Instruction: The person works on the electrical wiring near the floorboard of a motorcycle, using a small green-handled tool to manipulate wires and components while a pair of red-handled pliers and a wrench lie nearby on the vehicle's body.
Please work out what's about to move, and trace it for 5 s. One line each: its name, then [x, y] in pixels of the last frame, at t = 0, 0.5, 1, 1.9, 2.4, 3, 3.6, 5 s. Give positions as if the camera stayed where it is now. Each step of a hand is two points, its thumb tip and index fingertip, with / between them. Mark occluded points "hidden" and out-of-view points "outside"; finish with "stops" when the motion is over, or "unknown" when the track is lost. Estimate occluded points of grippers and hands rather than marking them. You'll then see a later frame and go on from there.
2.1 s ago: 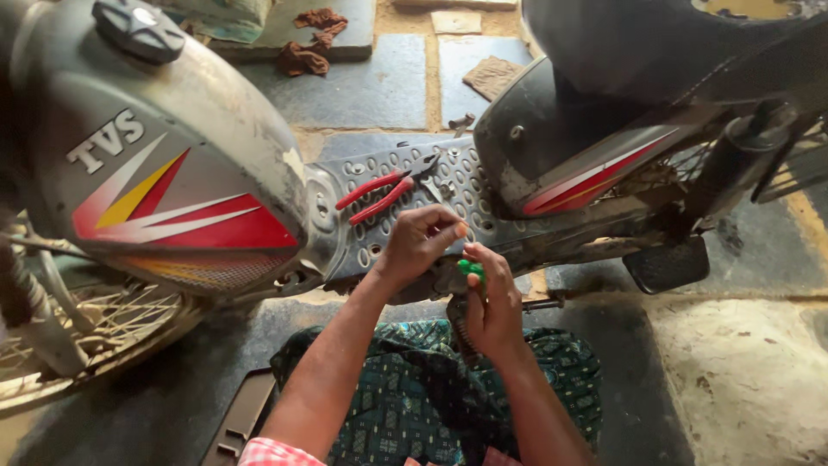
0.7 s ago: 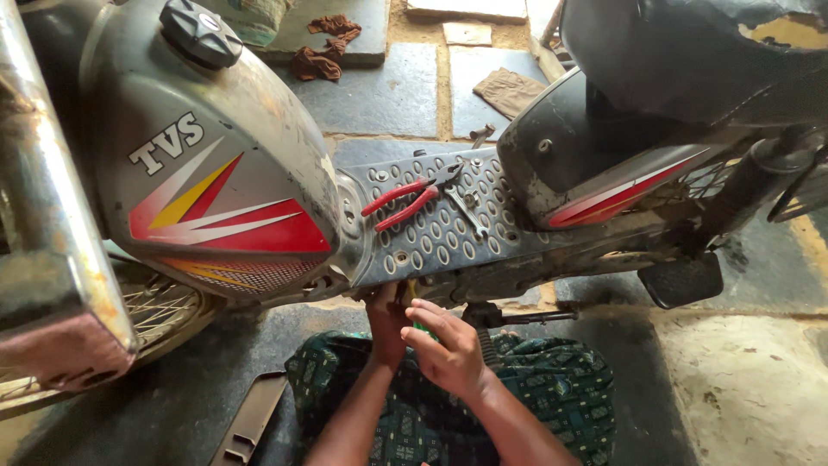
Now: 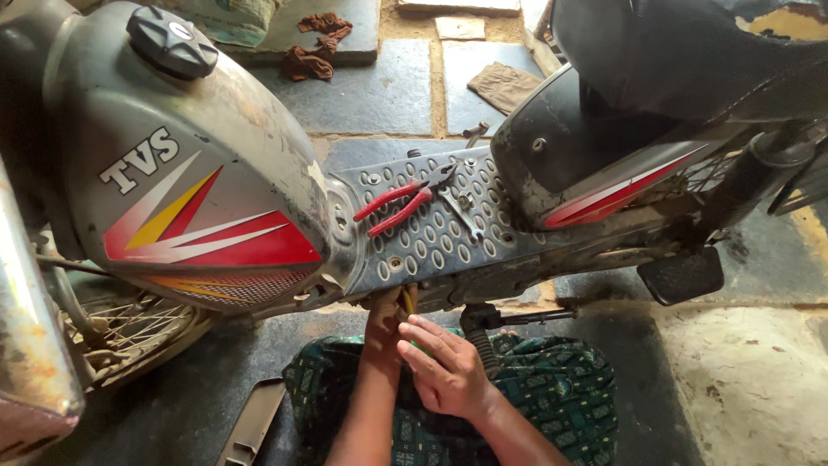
green-handled screwdriver with yellow shaft: [411, 315] [419, 330] [422, 343] [425, 343] [423, 351] [427, 340] [418, 341] [425, 334]
left hand: [394, 283]/[397, 275] [400, 284]/[398, 277] [406, 284]/[403, 281] [403, 290]/[413, 289] [409, 303]/[414, 303] [415, 284]/[418, 286] stops
right hand: [416, 361]/[401, 344] [409, 373]/[412, 362] [417, 375]/[432, 333] [438, 362]/[435, 339] [429, 372]/[428, 353] [433, 357]/[427, 342] [424, 362]/[414, 363] [437, 345]/[431, 321]

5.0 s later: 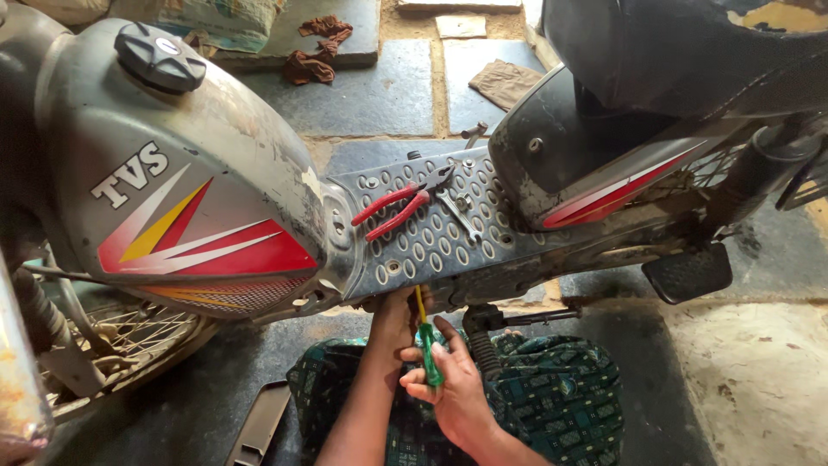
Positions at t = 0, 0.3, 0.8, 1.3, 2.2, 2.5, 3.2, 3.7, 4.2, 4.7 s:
green-handled screwdriver with yellow shaft: [426, 335] [420, 335] [419, 332] [422, 329] [417, 328] [417, 327] [450, 333] [472, 311] [480, 298] [480, 296]
left hand: [413, 281]/[420, 285] [413, 276]/[412, 278] [410, 279]/[407, 269] [410, 279]/[418, 282] [423, 285]/[419, 278] [422, 289]/[418, 281] [440, 305]/[438, 290] [451, 298]/[452, 277] [458, 288]/[459, 280] [458, 289]/[459, 273]
right hand: [438, 347]/[432, 323] [410, 399]/[413, 360] [407, 384]/[406, 364] [419, 378]/[405, 369] [398, 385]/[404, 369] [417, 372]/[408, 366] [446, 370]/[438, 365] [462, 328]/[481, 311] [486, 316]/[500, 294] [496, 323]/[501, 301]

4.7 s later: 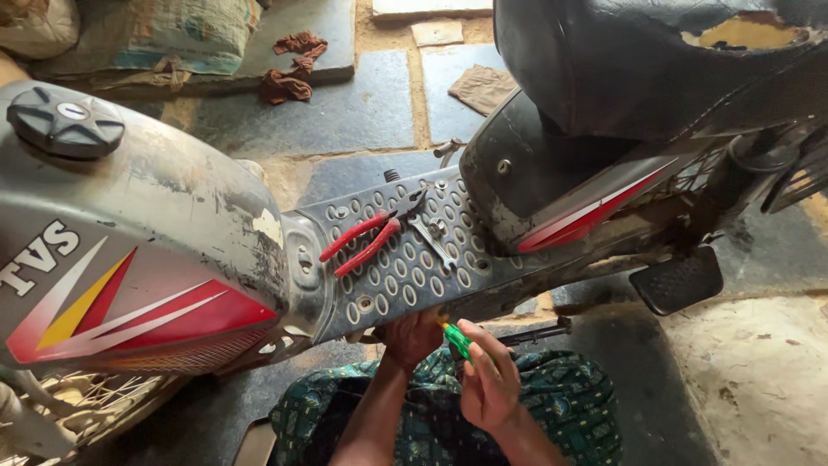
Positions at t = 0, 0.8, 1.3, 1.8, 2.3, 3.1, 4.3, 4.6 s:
green-handled screwdriver with yellow shaft: [453, 334] [448, 341] [455, 341] [451, 350] [458, 348] [468, 352] [464, 340] [464, 346]
left hand: [441, 312]/[441, 296] [443, 334]/[461, 300] [434, 339]/[454, 318] [436, 346]/[456, 323] [457, 365]/[457, 327] [446, 357]/[465, 334] [446, 335]/[466, 320] [440, 347]/[456, 335]
right hand: [471, 361]/[473, 340] [460, 360]/[460, 342] [471, 364]/[471, 341] [464, 381]/[463, 352] [464, 376]/[474, 343] [466, 371]/[481, 360] [472, 361]/[475, 353] [474, 370]/[477, 355]

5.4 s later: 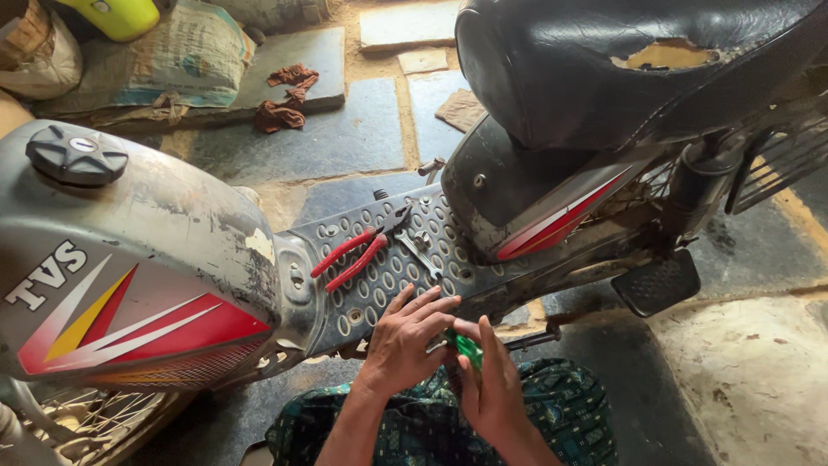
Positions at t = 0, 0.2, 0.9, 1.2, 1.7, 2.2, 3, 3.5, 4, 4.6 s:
green-handled screwdriver with yellow shaft: [459, 343] [459, 344] [454, 344] [462, 345] [454, 353] [455, 345] [472, 344] [482, 343] [485, 340] [479, 349]
left hand: [450, 346]/[453, 322] [450, 350]/[453, 327] [448, 355]/[454, 330] [453, 353]/[449, 333] [453, 369]/[456, 339] [446, 348]/[450, 333] [438, 344]/[461, 317] [471, 348]/[486, 327] [478, 346]/[492, 322] [472, 355]/[486, 338]
right hand: [461, 361]/[477, 321] [448, 356]/[468, 333] [461, 355]/[469, 342] [465, 356]/[476, 332] [459, 369]/[465, 349] [466, 354]/[466, 337] [453, 367]/[445, 358] [482, 359]/[490, 355] [491, 370]/[496, 361] [477, 373]/[492, 365]

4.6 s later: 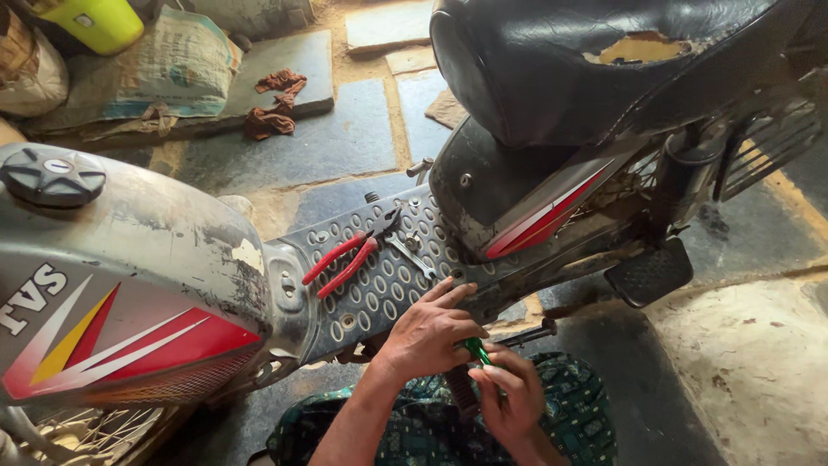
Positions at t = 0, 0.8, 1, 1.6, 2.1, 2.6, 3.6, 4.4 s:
right hand: [473, 372]/[487, 363] [484, 377]/[489, 368] [481, 381]/[489, 364] [480, 387]/[485, 364] [480, 399]/[492, 375] [476, 387]/[490, 363] stops

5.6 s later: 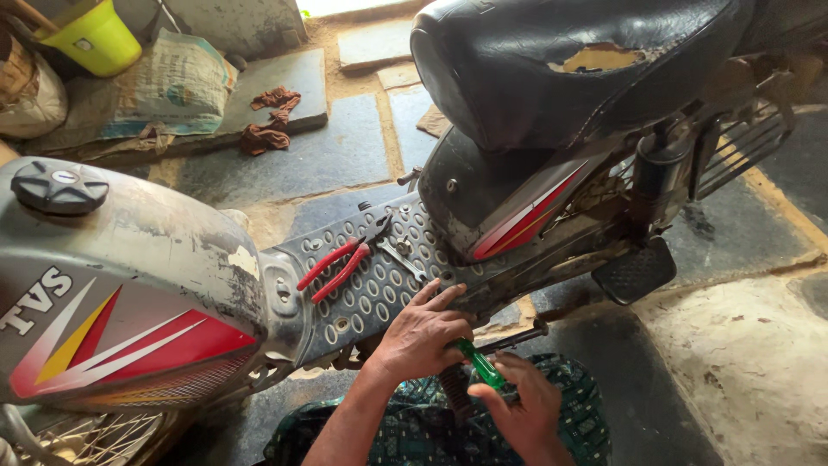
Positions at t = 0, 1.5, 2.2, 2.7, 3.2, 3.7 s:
right hand: [473, 387]/[495, 362] [486, 386]/[492, 362] [487, 382]/[501, 362] [487, 381]/[493, 361] [489, 378]/[494, 358] [480, 369]/[489, 351]

